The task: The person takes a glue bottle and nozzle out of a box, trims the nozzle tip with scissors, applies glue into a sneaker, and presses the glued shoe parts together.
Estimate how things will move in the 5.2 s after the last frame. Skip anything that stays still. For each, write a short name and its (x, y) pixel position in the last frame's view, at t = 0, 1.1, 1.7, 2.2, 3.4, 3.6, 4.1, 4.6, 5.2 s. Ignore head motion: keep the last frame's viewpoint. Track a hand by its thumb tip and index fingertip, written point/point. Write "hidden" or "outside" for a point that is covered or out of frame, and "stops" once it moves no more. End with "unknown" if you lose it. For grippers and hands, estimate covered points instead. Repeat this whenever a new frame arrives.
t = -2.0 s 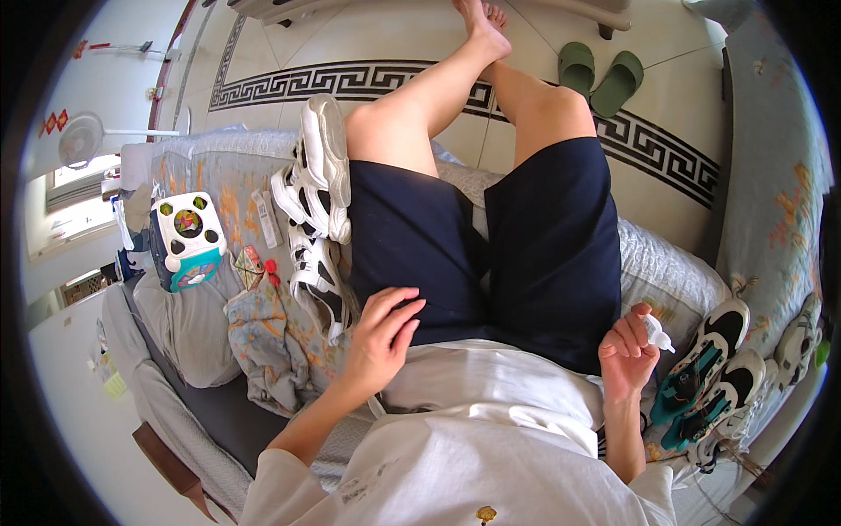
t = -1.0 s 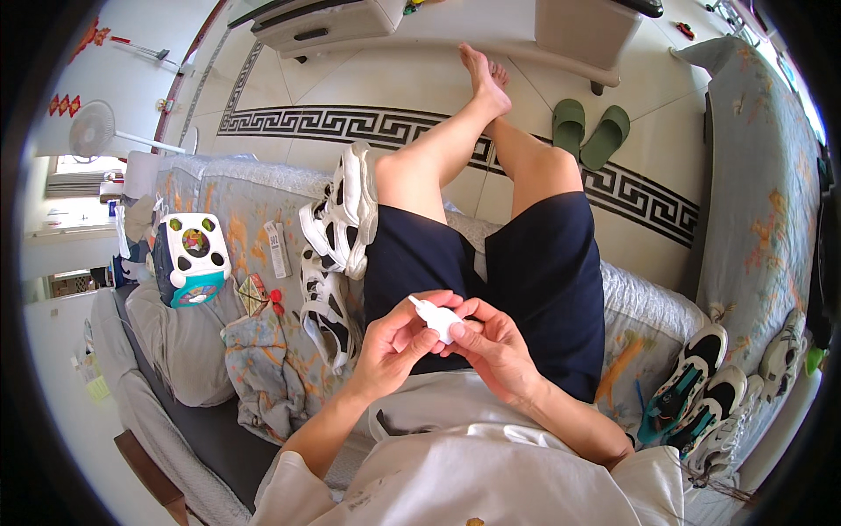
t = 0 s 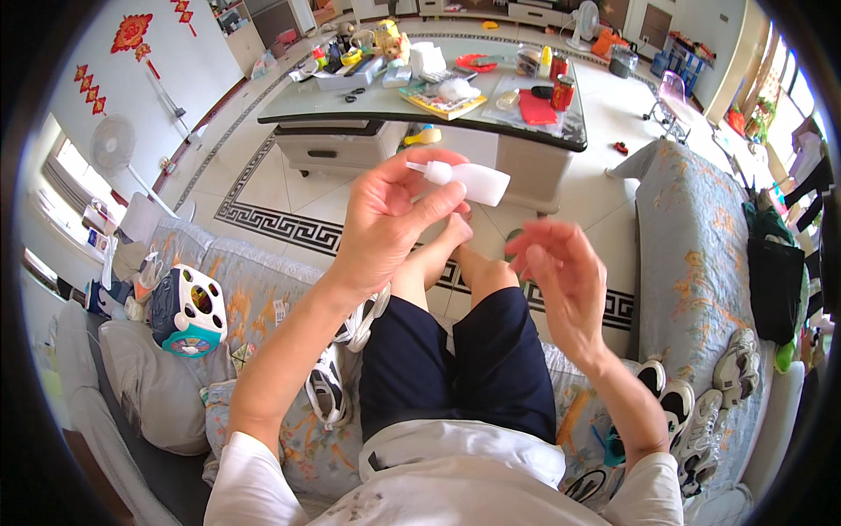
small white glue bottle: (474, 181) (433, 316) (422, 315) (420, 319) (433, 336) (430, 334) (446, 366) (457, 391) (447, 364)
small white pointed bottle cap: (420, 167) (430, 313) (420, 314) (419, 318) (456, 328) (453, 330) (460, 364) (461, 360) (462, 355)
left hand: (453, 188)/(460, 158) (426, 307)/(433, 289) (416, 313)/(426, 298) (415, 318)/(425, 305) (424, 336)/(428, 315) (418, 335)/(426, 313) (435, 361)/(450, 348) (449, 390)/(457, 371) (444, 367)/(449, 358)
right hand: (530, 247)/(525, 227) (426, 322)/(430, 300) (416, 317)/(420, 300) (415, 322)/(419, 305) (426, 312)/(451, 334) (457, 297)/(447, 341) (458, 351)/(447, 390) (463, 393)/(480, 401) (455, 367)/(469, 357)

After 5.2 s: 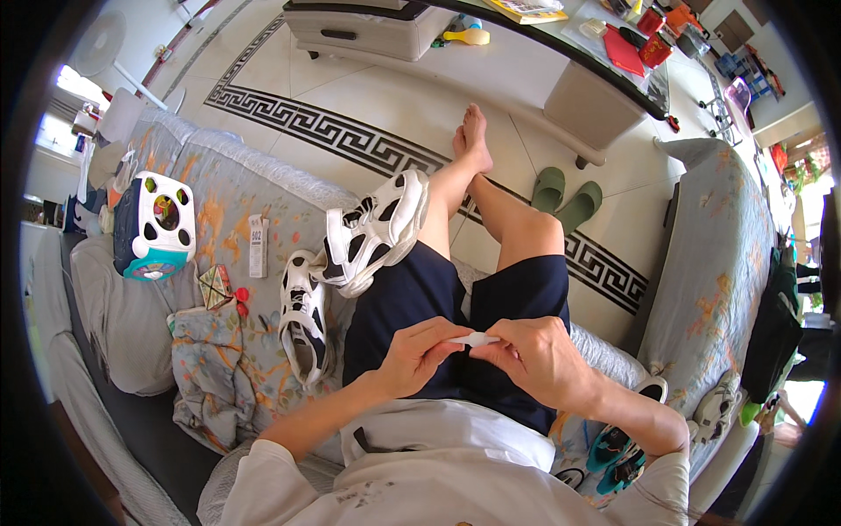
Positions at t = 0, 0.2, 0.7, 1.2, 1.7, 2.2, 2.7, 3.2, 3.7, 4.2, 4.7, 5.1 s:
small white glue bottle: (464, 339) (466, 340) (465, 341) (433, 342) (424, 339) (445, 347) (458, 346) (462, 317) (385, 219) (342, 194) (337, 198) (322, 194)
small white pointed bottle cap: (489, 339) (491, 340) (486, 339) (505, 339) (575, 363) hidden hidden hidden hidden hidden hidden hidden
white and black sneaker: (376, 231) (376, 231) (376, 231) (376, 231) (376, 231) (376, 231) (376, 231) (393, 230) (303, 171) (293, 188) (290, 195) (298, 177)
left hand: (459, 343)/(467, 331) (456, 339)/(468, 330) (455, 340)/(468, 335) (437, 333)/(456, 322) (426, 336)/(444, 322) (446, 345)/(449, 334) (450, 357)/(450, 329) (369, 267)/(361, 214) (313, 202)/(291, 175) (302, 215)/(273, 178) (300, 215)/(281, 172) (297, 204)/(289, 170)
right hand: (478, 354)/(496, 342) (475, 350)/(483, 324) (484, 347)/(478, 330) (498, 349)/(495, 328) (567, 369)/(574, 357) (591, 388)/(601, 377) (456, 351)/(452, 336) (458, 324)/(451, 309) (391, 223)/(383, 208) (348, 192)/(344, 187) (341, 194)/(337, 190) (335, 188)/(328, 182)

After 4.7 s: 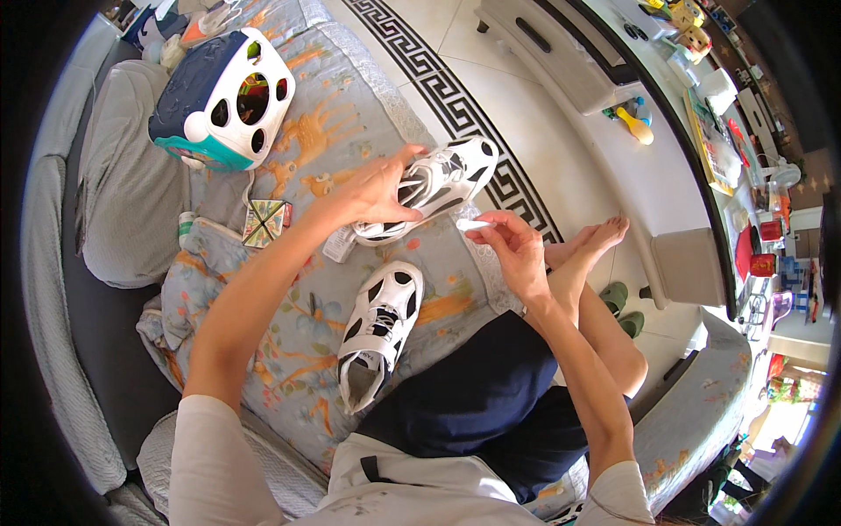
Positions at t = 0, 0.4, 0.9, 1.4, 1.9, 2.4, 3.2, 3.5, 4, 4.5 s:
small white glue bottle: (473, 225) (459, 208) (459, 197) (459, 191) (457, 189) (470, 188) (452, 198) (473, 189) (479, 201) (484, 274)
white and black sneaker: (427, 188) (450, 177) (457, 166) (457, 157) (456, 156) (460, 157) (427, 172) (417, 171) stops
left hand: (421, 213)/(425, 150) (425, 199)/(440, 158) (427, 183)/(446, 148) (423, 174)/(450, 139) (426, 172)/(450, 137) (425, 175)/(451, 136) (423, 185)/(429, 142) (424, 183)/(425, 140) (393, 317)/(357, 242) (363, 340)/(377, 301)
right hand: (482, 226)/(477, 216) (477, 212)/(473, 201) (470, 200)/(464, 191) (465, 192)/(466, 182) (463, 189)/(463, 180) (481, 188)/(482, 180) (461, 200)/(461, 194) (480, 190)/(484, 185) (483, 207)/(484, 199) (492, 279)/(494, 267)

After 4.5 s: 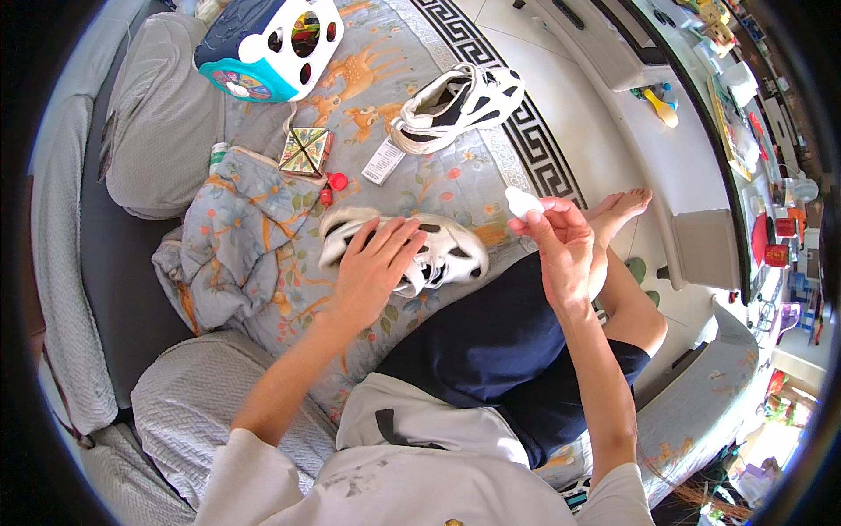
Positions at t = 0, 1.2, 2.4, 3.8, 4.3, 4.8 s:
small white glue bottle: (523, 204) (424, 210) (425, 219) (398, 216) (394, 216) hidden
white and black sneaker: (407, 252) (404, 241) (405, 236) stops
left hand: (392, 272)/(413, 229) (385, 244)/(406, 230) (378, 228)/(395, 227) (363, 228)/(392, 228) (368, 224)/(387, 224) (373, 224)/(391, 223)
right hand: (531, 210)/(533, 199) (440, 203)/(438, 197) (439, 228)/(441, 221) (409, 220)/(405, 212) (404, 222)/(403, 214) (413, 229)/(412, 225)

